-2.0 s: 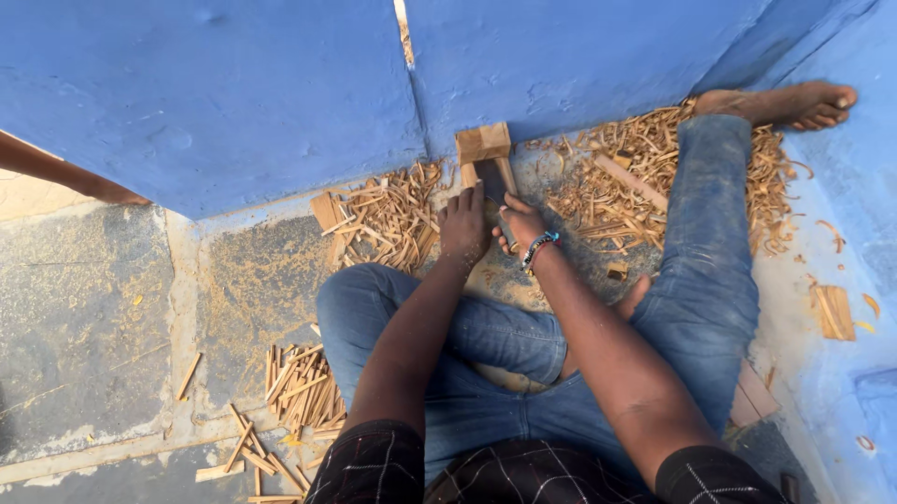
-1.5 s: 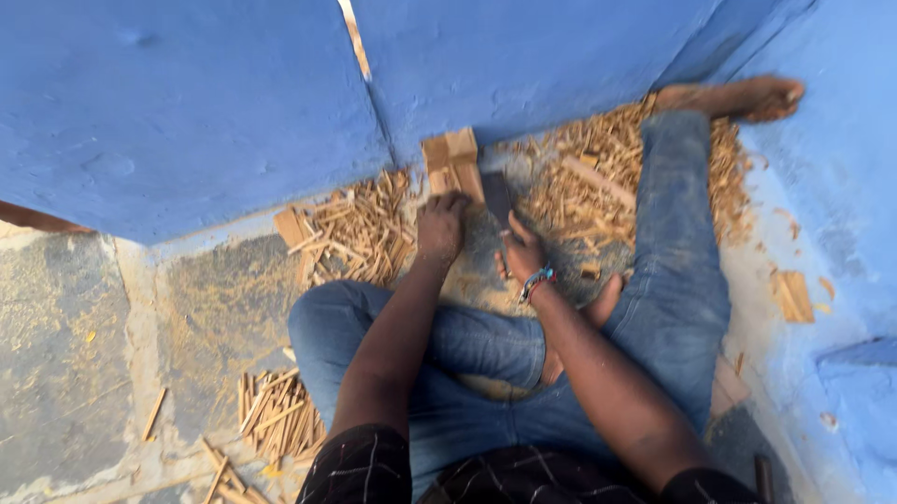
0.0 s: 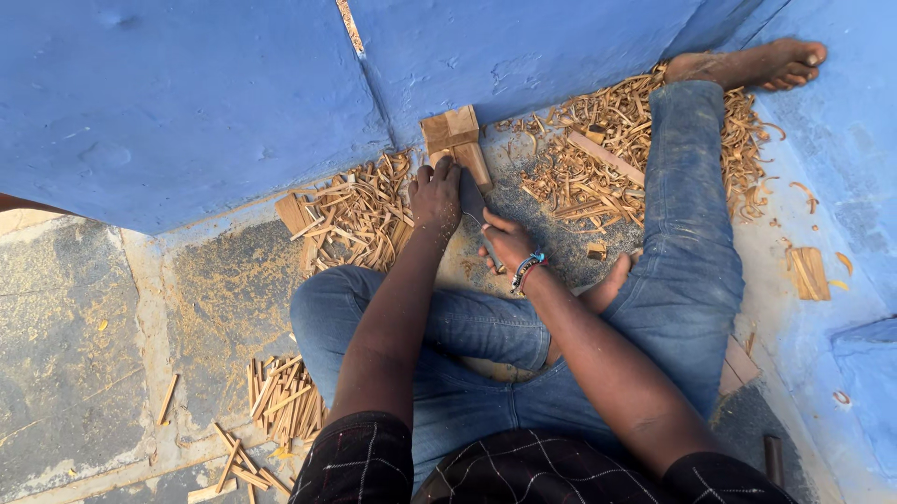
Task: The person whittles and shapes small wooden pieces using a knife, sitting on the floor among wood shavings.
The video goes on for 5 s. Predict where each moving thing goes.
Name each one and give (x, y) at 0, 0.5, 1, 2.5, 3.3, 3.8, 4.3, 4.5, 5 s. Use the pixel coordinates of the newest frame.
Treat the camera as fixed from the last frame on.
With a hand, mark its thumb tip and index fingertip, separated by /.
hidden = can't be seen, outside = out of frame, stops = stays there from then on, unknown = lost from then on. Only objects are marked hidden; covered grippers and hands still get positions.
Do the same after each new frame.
wide-bladed dark knife: (475, 210) (474, 208) (470, 194) (477, 187) (479, 190) (480, 186) (478, 191) (475, 184) (479, 197)
small thin wooden stick: hidden hidden hidden (447, 159) (468, 172) (428, 178) (231, 382) hidden hidden
left hand: (451, 189)/(456, 163) (454, 185)/(458, 164) (455, 197)/(459, 163) (450, 179)/(447, 170) (468, 177)/(465, 166) (427, 193)/(420, 182) (232, 401)/(228, 394) (279, 408)/(254, 393) (319, 221)/(305, 207)
right hand: (484, 227)/(479, 210) (479, 229)/(481, 211) (473, 214)/(474, 203) (474, 220)/(475, 218) (475, 223)/(476, 215) (470, 224)/(476, 223) (466, 233)/(474, 227) (466, 229)/(475, 217) (473, 245)/(474, 226)

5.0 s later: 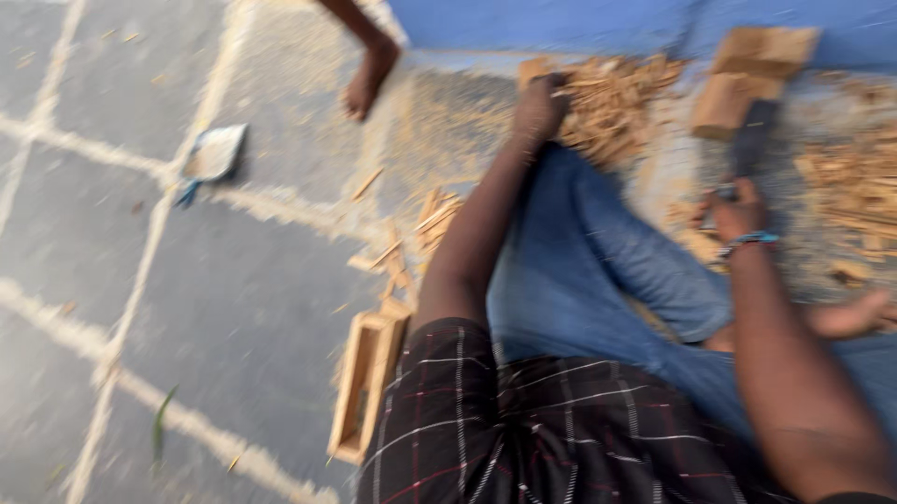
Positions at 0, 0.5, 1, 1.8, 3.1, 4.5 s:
wide-bladed dark knife: (750, 147) (731, 144) (731, 136) (742, 137) (779, 148) (781, 131)
small thin wooden stick: hidden hidden (590, 72) (680, 87) (712, 91) (733, 85)
left hand: (568, 92)/(563, 71) (551, 101)/(548, 93) (590, 78)/(583, 67) (699, 82)/(689, 83) (715, 115)/(707, 111) (718, 129)/(721, 109)
right hand: (703, 196)/(718, 177) (692, 185)/(700, 173) (692, 179)/(698, 170) (700, 179)/(708, 173) (720, 168)/(723, 170) (745, 165)/(772, 151)

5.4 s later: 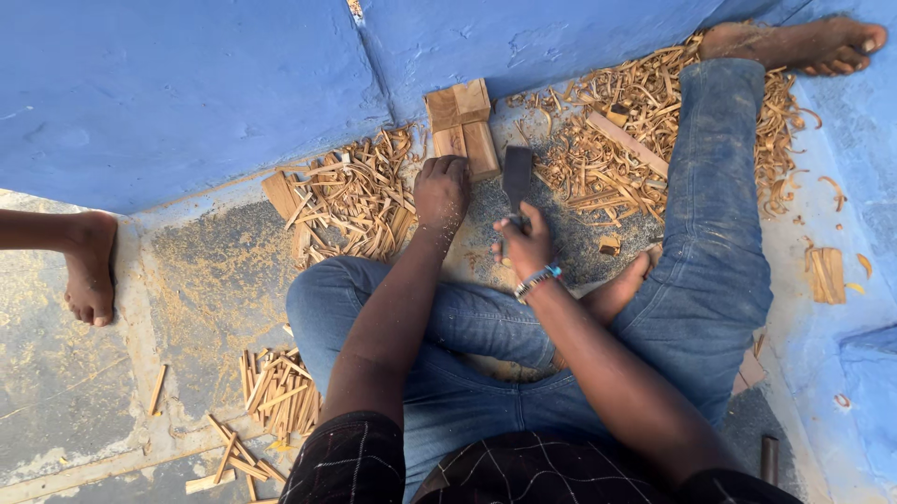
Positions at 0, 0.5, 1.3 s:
wide-bladed dark knife: (516, 183) (493, 220) (479, 190)
right hand: (503, 220)/(518, 202) (501, 266)/(507, 234) (479, 224)/(485, 200)

